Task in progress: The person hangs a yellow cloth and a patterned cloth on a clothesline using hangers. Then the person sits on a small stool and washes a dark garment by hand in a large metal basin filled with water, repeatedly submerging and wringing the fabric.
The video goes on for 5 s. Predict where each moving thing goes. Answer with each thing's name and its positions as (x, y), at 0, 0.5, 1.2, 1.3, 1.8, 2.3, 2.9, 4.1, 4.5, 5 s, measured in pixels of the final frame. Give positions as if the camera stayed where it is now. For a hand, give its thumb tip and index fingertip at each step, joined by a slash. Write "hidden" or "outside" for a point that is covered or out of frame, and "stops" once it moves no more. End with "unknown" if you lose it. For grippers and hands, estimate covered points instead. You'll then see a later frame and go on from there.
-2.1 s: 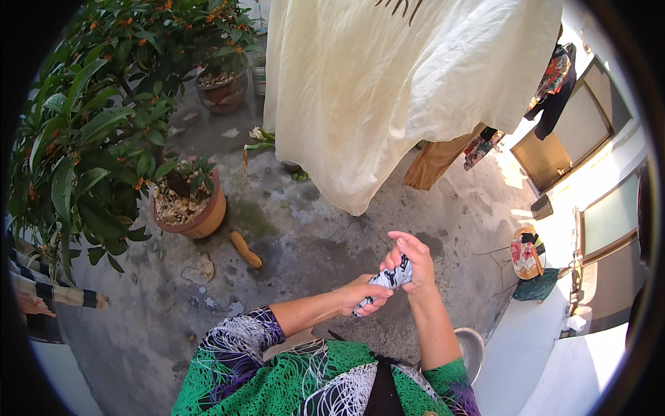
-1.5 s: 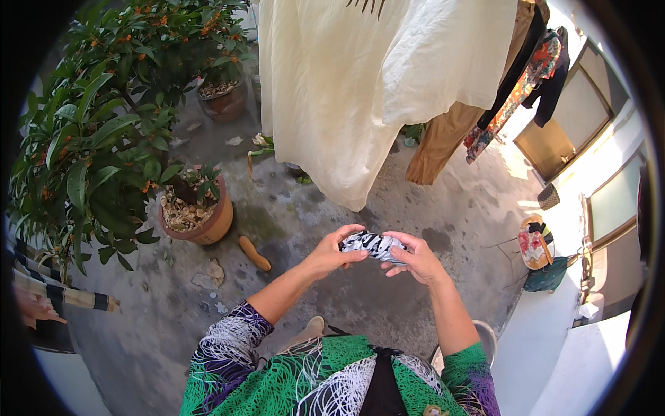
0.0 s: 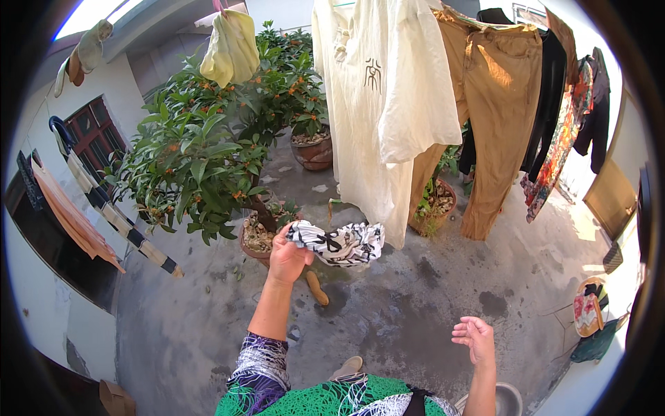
white underwear with black print: (338, 243) (350, 327) (418, 301) (416, 303) (390, 322) (379, 300) (379, 335) (346, 252) (276, 163) (261, 113)
left hand: (297, 235)/(305, 230) (383, 281)/(390, 281) (363, 310)/(369, 302) (373, 298)/(384, 291) (371, 285)/(368, 258) (371, 305)/(374, 269) (318, 311)/(330, 310) (283, 207)/(297, 205) (239, 171)/(247, 167) (247, 133)/(260, 125)
right hand: (467, 323)/(460, 321) (391, 347)/(396, 318) (417, 329)/(423, 285) (396, 347)/(392, 322) (420, 344)/(420, 322) (376, 351)/(376, 324) (435, 352)/(443, 346) (419, 224)/(415, 217) (317, 29)/(329, 16) (224, 19)/(235, 3)

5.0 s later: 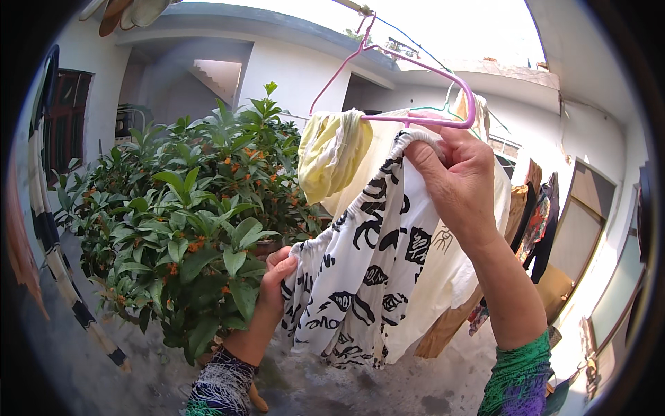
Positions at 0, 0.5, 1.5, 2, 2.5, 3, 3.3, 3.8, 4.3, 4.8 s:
white underwear with black print: (362, 265) (364, 269) (382, 279) (360, 249) (358, 251) (385, 270) (373, 285) (379, 309) (412, 376) (424, 380)
pink plastic hanger: (395, 88) (393, 102) (381, 95) (395, 104) (379, 92) (374, 94) stops
left hand: (291, 259)/(308, 255) (281, 221)/(287, 215) (330, 265)/(334, 260) (287, 229)/(291, 223) (268, 197)/(275, 193) (345, 263)/(336, 234) (331, 259)/(321, 244) (314, 234)/(329, 224) (380, 374)/(367, 364) (402, 365)/(384, 362)
right hand: (408, 142)/(409, 122) (470, 162)/(465, 146) (440, 169)/(432, 165) (437, 165)/(427, 163) (470, 159)/(462, 148) (460, 168)/(457, 161) (468, 194)/(456, 209) (462, 280)/(457, 280) (472, 336)/(476, 334) (490, 350)/(491, 345)

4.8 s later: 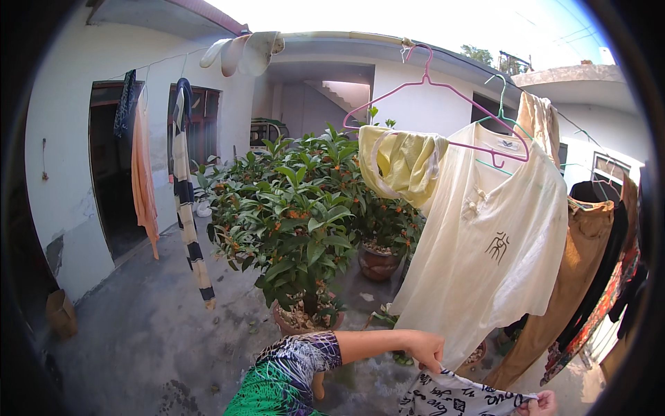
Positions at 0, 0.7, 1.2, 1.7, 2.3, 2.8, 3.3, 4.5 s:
white underwear with black print: (457, 400) (552, 376) (571, 290) (332, 67) (338, 69) stops
yellow underwear: (401, 164) (401, 164) (401, 164) (401, 164) (393, 161) (401, 168) (401, 160) (400, 264)
left hand: (439, 369)/(425, 361) outside (427, 273)/(409, 253) (285, 85)/(294, 87) (321, 138)/(327, 140) (366, 148)/(361, 159) (350, 128)/(352, 138) (386, 260)/(401, 260)
right hand: (536, 395)/(540, 391) (504, 366)/(522, 350) (512, 148)/(547, 118) (367, 46)/(368, 43) (419, 138)/(431, 127) (443, 150)/(444, 142) (468, 137)/(470, 139) (435, 185)/(428, 192)

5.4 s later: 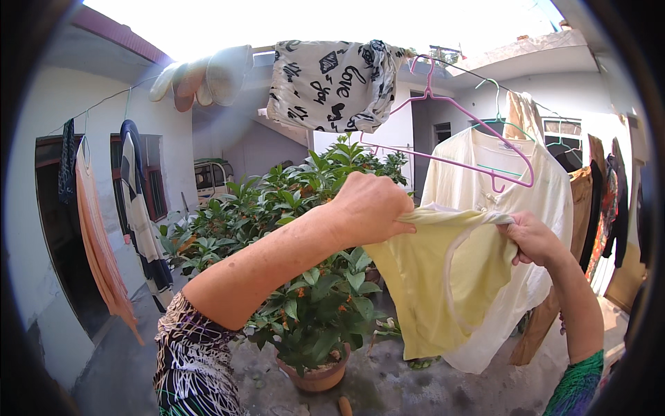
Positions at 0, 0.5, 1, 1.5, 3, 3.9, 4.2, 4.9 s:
yellow underwear: (442, 272) (564, 340) (563, 351) (541, 330) hidden hidden hidden hidden
left hand: (413, 232)/(397, 217) (502, 365)/(519, 341) (261, 74)/(266, 44) (231, 73)/(245, 47) (338, 386)/(331, 364) (501, 409)/(506, 407) (534, 394)/(537, 393) (568, 382)/(568, 383)
right hand: (503, 222)/(499, 234) (428, 353)/(458, 325) (379, 340)/(399, 310) (343, 275)/(361, 234) (450, 413)/(452, 400) unknown

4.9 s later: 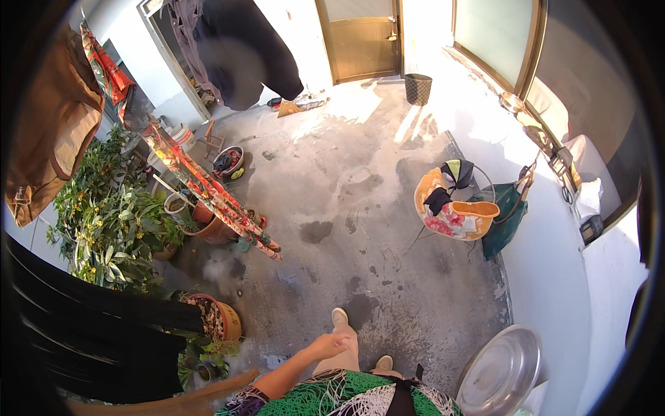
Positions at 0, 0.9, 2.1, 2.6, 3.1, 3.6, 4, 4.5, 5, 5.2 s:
shiny steel basin: (499, 374) (395, 148) (318, 79) (306, 76) (281, 70) (261, 73) (240, 78) (226, 84) (209, 91) (199, 97)
left hand: (347, 347)/(351, 335) (304, 107)/(275, 107) (278, 181)/(281, 188) (298, 122)/(296, 128) (269, 124)/(269, 130) (265, 109)/(266, 114) (253, 127)/(253, 130) (232, 119)/(232, 124) (230, 114)/(232, 119) (229, 123)/(231, 126)
right hand: (459, 412)/(455, 408) (419, 190)/(419, 188) (346, 85)/(346, 88) (331, 74)/(331, 78) (302, 64)/(302, 67) (279, 67)/(280, 68) (256, 73)/(257, 73) (240, 78)/(241, 79) (221, 85)/(222, 84) (211, 89)/(213, 88)

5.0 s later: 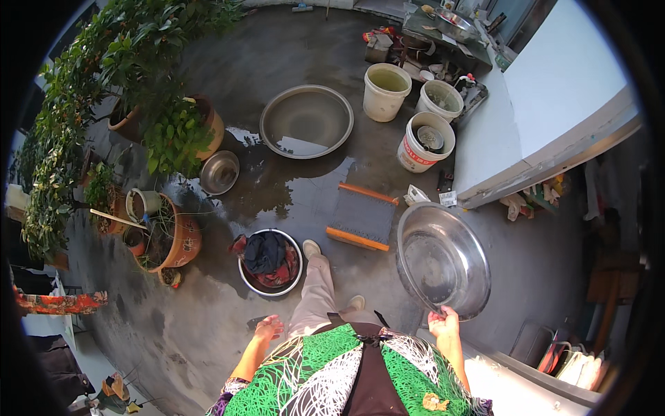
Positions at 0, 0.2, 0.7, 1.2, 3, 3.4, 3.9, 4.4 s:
shiny steel basin: (443, 261) (429, 230) (375, 151) (330, 135) (266, 221) (268, 196) (282, 176) (282, 176)
left hand: (278, 319)/(278, 314) (268, 306)/(270, 304) (243, 246)/(244, 244) (264, 216)/(265, 220) (289, 230)/(294, 230) (291, 194)/(301, 196) (296, 171)/(297, 164) (319, 172)/(320, 168)
right hand: (444, 305)/(443, 308) (437, 278)/(437, 281) (407, 199)/(406, 199) (372, 147)/(373, 149) (305, 170)/(304, 171) (304, 152)/(304, 151) (317, 138)/(316, 137) (333, 128)/(328, 130)

